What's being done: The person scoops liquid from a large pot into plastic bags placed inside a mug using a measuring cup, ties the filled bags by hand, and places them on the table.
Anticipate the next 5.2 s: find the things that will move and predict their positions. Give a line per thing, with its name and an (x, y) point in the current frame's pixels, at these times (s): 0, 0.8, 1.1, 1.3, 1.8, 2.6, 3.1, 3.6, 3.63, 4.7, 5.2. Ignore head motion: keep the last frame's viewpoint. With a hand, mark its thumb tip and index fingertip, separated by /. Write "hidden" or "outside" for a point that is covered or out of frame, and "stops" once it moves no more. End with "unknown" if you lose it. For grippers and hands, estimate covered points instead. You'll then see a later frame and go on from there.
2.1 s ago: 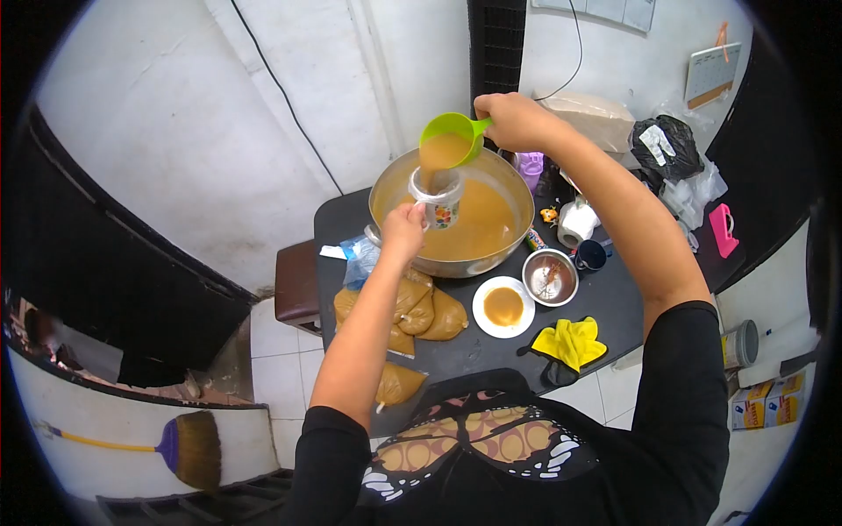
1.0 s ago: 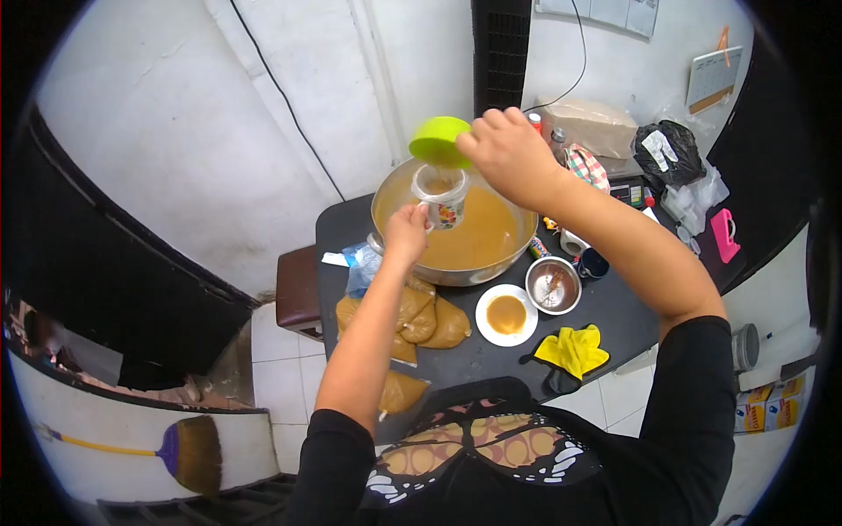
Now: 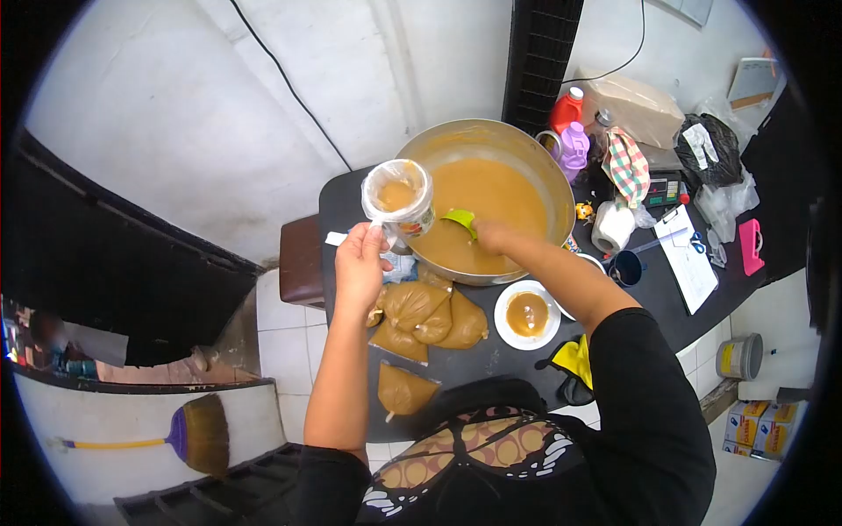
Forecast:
green measuring cup: (459, 221) (464, 223) (496, 239) (514, 248) (538, 278) (514, 367) (504, 368) stops
white printed mug: (400, 200) (393, 249) (417, 294) (433, 334) (480, 380) (479, 386) (478, 394) stops
clear plastic bag of brown liquid: (396, 192) (387, 216) (406, 250) (422, 287) (477, 355) (479, 361) (474, 364) (472, 365) (472, 365) (482, 367) (480, 371)
left hand: (377, 225)/(386, 239) (365, 253)/(377, 265) (380, 287)/(391, 299) (397, 319)/(406, 332) (452, 375)/(456, 377) (459, 355)/(462, 364) (467, 353)/(462, 356) (466, 353)/(461, 353) (466, 353)/(461, 353) (464, 365)/(474, 359) (459, 375)/(472, 358)
right hand: (483, 239)/(476, 231) (501, 236)/(500, 230) (532, 254)/(534, 248) (547, 269)/(548, 261) (567, 305)/(570, 299) (546, 388)/(551, 372) (538, 385)/(543, 371) (537, 386)/(543, 373) (537, 386)/(543, 373) (550, 384)/(554, 369) (548, 388)/(553, 372)

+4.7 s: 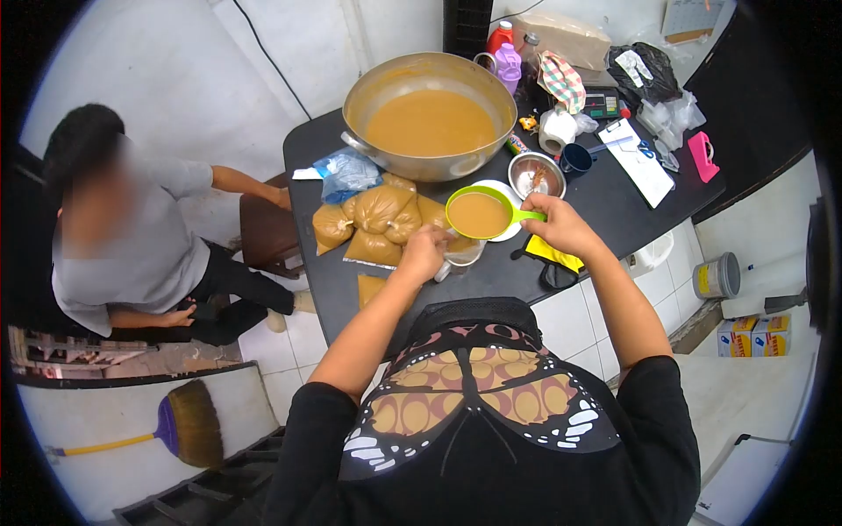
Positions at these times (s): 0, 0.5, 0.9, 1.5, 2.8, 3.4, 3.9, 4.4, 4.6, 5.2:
left hand: (440, 244)/(449, 237) (437, 253)/(447, 233) (443, 258)/(445, 232) (447, 259)/(442, 221) (448, 256)/(442, 216) (449, 252)/(443, 214) (449, 253)/(442, 215) (449, 251)/(439, 211) (451, 252)/(441, 214) (449, 248)/(442, 217)
right hand: (526, 225)/(527, 214) (526, 228)/(526, 216) (522, 229)/(524, 216) (524, 229)/(527, 218) (523, 226)/(524, 214) (522, 223)/(522, 211) (519, 219)/(520, 213) (520, 229)/(516, 221) (518, 233)/(514, 224) (513, 247)/(512, 242)

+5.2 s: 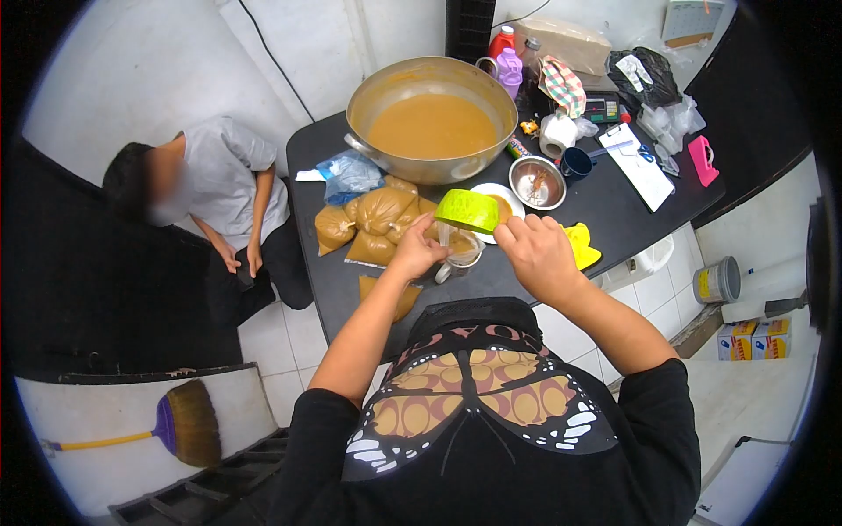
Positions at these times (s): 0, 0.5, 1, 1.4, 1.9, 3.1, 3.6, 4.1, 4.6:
green measuring cup: (468, 210) (467, 219) (495, 209) (499, 208) stops
clear plastic bag of brown liquid: (458, 243) (457, 246) (458, 241) (461, 240) (460, 240) (468, 234) (465, 237) (473, 237) (480, 222)
left hand: (449, 249)/(443, 219) (448, 251)/(442, 214) (449, 254)/(440, 215) (448, 255)/(443, 217) (446, 254)/(438, 220) (454, 222)/(451, 220) (463, 275)/(428, 234) (471, 272)/(448, 235) (473, 275)/(449, 235)
right hand: (512, 247)/(511, 242) (509, 249)/(509, 241) (513, 230)/(517, 226) (507, 235)/(511, 216) (483, 251)/(487, 242) (484, 236)/(487, 217) (465, 222)/(466, 219) (477, 207)/(477, 208) (482, 187)/(482, 186)

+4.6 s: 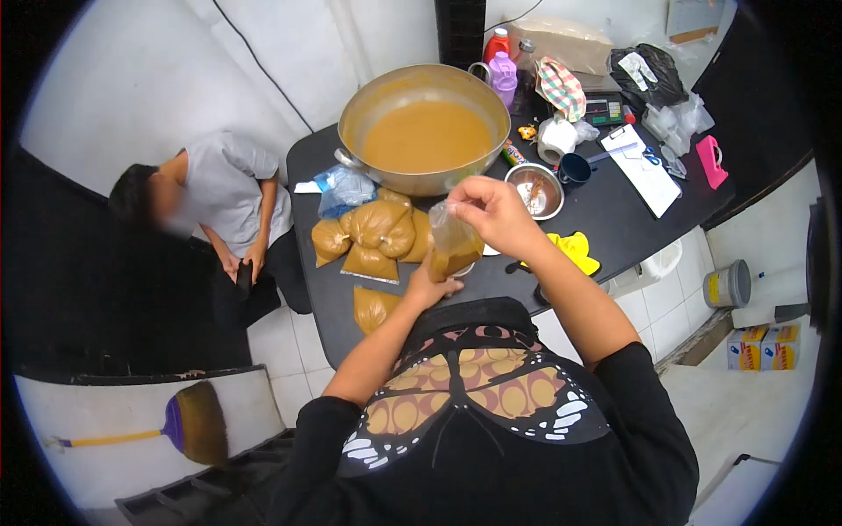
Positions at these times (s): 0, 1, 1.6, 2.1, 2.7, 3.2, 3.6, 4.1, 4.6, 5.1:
clear plastic bag of brown liquid: (454, 245) (428, 175) (414, 162) (413, 148) (405, 153) (406, 146) (408, 140) (406, 126) (394, 118) (516, 19)
left hand: (461, 289)/(440, 248) (440, 144)/(442, 145) (425, 140)/(425, 132) (410, 123)/(406, 119) (399, 131)/(390, 125) (394, 123)/(392, 117) (391, 109)/(400, 117) (388, 99)/(396, 108) (391, 101)/(384, 95) outside
right hand: (455, 209)/(456, 207) (390, 89)/(391, 85) (394, 50)/(397, 57) (419, 26)/(427, 34) (424, 41)/(429, 47) (428, 42)/(433, 51) (410, 79)/(373, 53) (397, 95)/(406, 101) (408, 92)/(411, 106) (458, 25)/(446, 31)

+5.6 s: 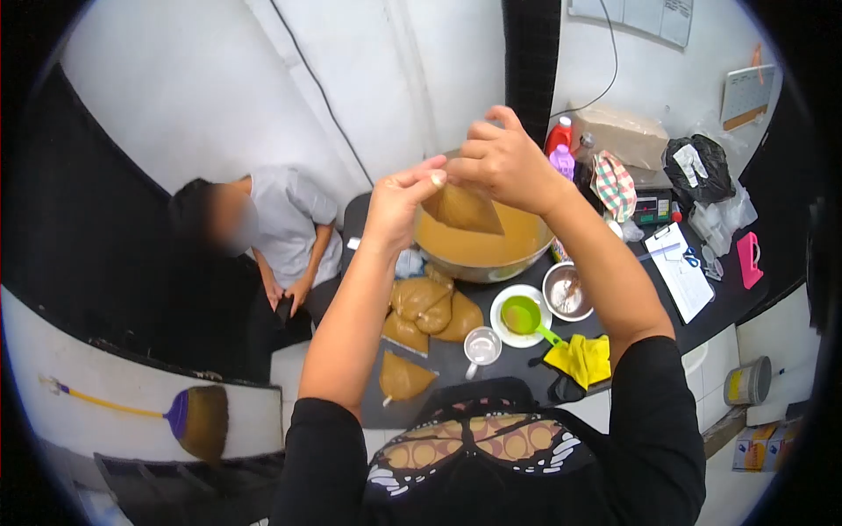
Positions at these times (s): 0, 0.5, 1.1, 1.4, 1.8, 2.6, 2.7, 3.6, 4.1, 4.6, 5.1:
clear plastic bag of brown liquid: (462, 208) (435, 314) (415, 352) (418, 356) (421, 354) (420, 356) (421, 357) (426, 364) (428, 361) (434, 355) (436, 357)
left hand: (441, 176)/(448, 170) (418, 285)/(426, 281) (409, 344)/(411, 342) (412, 350)/(414, 347) (416, 351)/(419, 347) (417, 349)/(422, 345) (416, 349)/(423, 348) (426, 355)/(425, 352) (429, 353)/(425, 355) (427, 347)/(425, 343) (387, 320)/(385, 312)
right hand: (463, 177)/(463, 173) (425, 294)/(418, 276) (413, 355)/(413, 350) (416, 360)/(416, 356) (418, 356)/(422, 354) (422, 349)/(427, 350) (422, 350)/(427, 352) (429, 351)/(432, 351) (431, 351)/(435, 352) (464, 330)/(468, 321) (542, 302)/(542, 295)

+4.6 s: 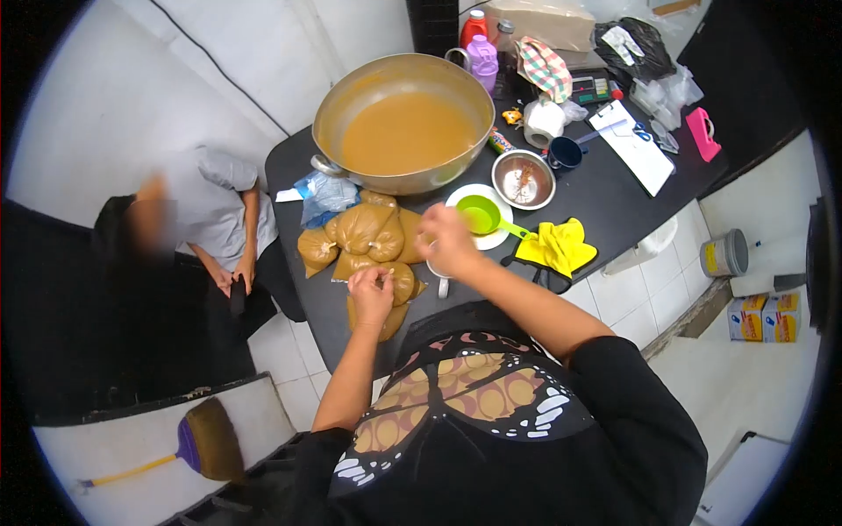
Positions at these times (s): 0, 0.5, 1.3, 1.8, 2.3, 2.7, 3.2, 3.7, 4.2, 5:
empty clear plastic bag: hidden hidden (324, 214) (363, 256) (387, 263) (393, 247) (401, 249) (423, 246) (438, 231) (445, 258)
left hand: (388, 277)/(384, 273) (336, 261)/(331, 254) (307, 208)/(316, 212) (314, 239)/(335, 242) (326, 239)/(308, 238) (357, 251)/(353, 255) (366, 250)/(373, 237) (390, 252)/(399, 227) (440, 268)/(435, 228) (451, 282)/(437, 241)
right hand: (421, 244)/(422, 233) (498, 192)/(496, 184) (435, 206)/(431, 201) (390, 192)/(369, 221) (407, 234)/(410, 234) (429, 223)/(428, 227) (425, 234)/(424, 230) (444, 236)/(431, 228) (443, 261)/(431, 250) (452, 289)/(435, 279)

